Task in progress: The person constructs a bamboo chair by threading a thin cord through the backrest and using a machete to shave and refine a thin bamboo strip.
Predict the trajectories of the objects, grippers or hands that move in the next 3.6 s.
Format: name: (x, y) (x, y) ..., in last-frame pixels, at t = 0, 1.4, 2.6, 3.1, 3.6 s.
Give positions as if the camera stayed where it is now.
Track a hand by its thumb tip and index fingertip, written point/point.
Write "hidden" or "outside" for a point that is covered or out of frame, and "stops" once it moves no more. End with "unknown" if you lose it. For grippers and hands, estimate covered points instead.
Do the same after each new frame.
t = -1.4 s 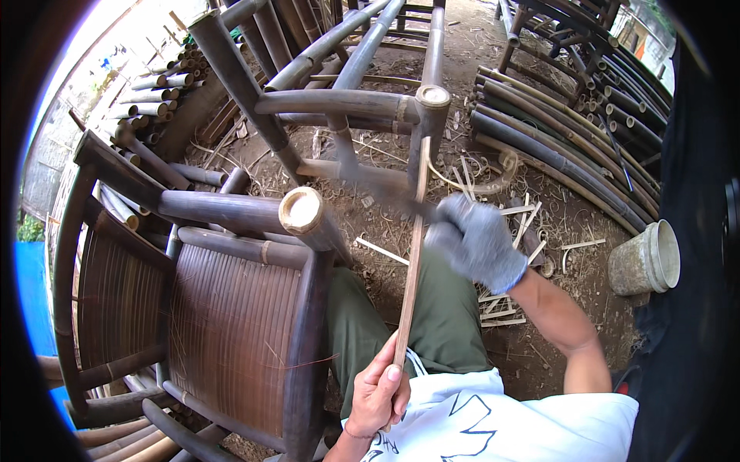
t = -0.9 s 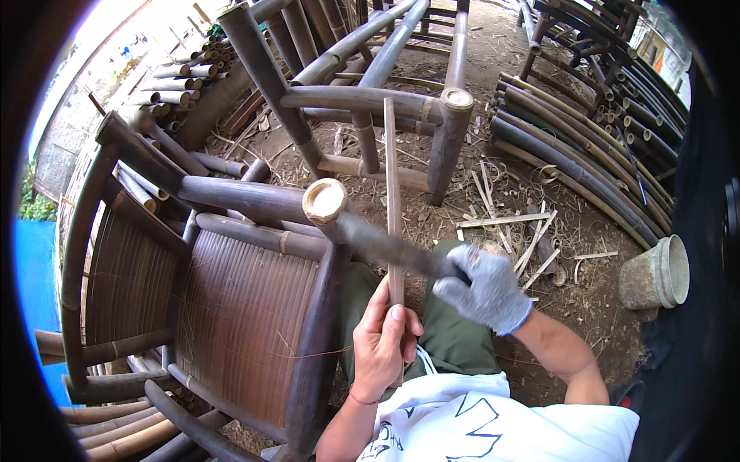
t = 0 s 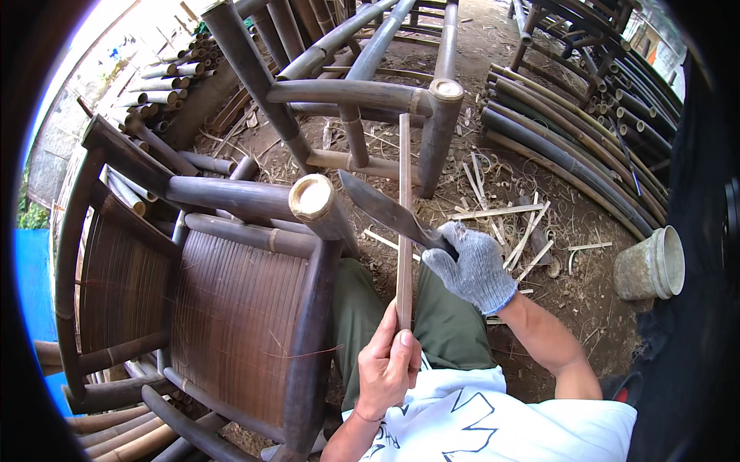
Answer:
thin bamboo strip: (405, 237) (397, 265) (247, 299) (395, 343) (103, 278)
machete with dark blade: (399, 218) (490, 151) (446, 169) (401, 191) (408, 190)
left hand: (402, 331)/(393, 296) (391, 363)/(398, 333) (312, 338)/(307, 314) (380, 323)/(377, 289) (108, 306)/(109, 303)
right hand: (415, 274)/(442, 263) (472, 156)/(478, 177) (439, 209)/(433, 222) (382, 240)/(381, 240) (400, 241)/(393, 238)

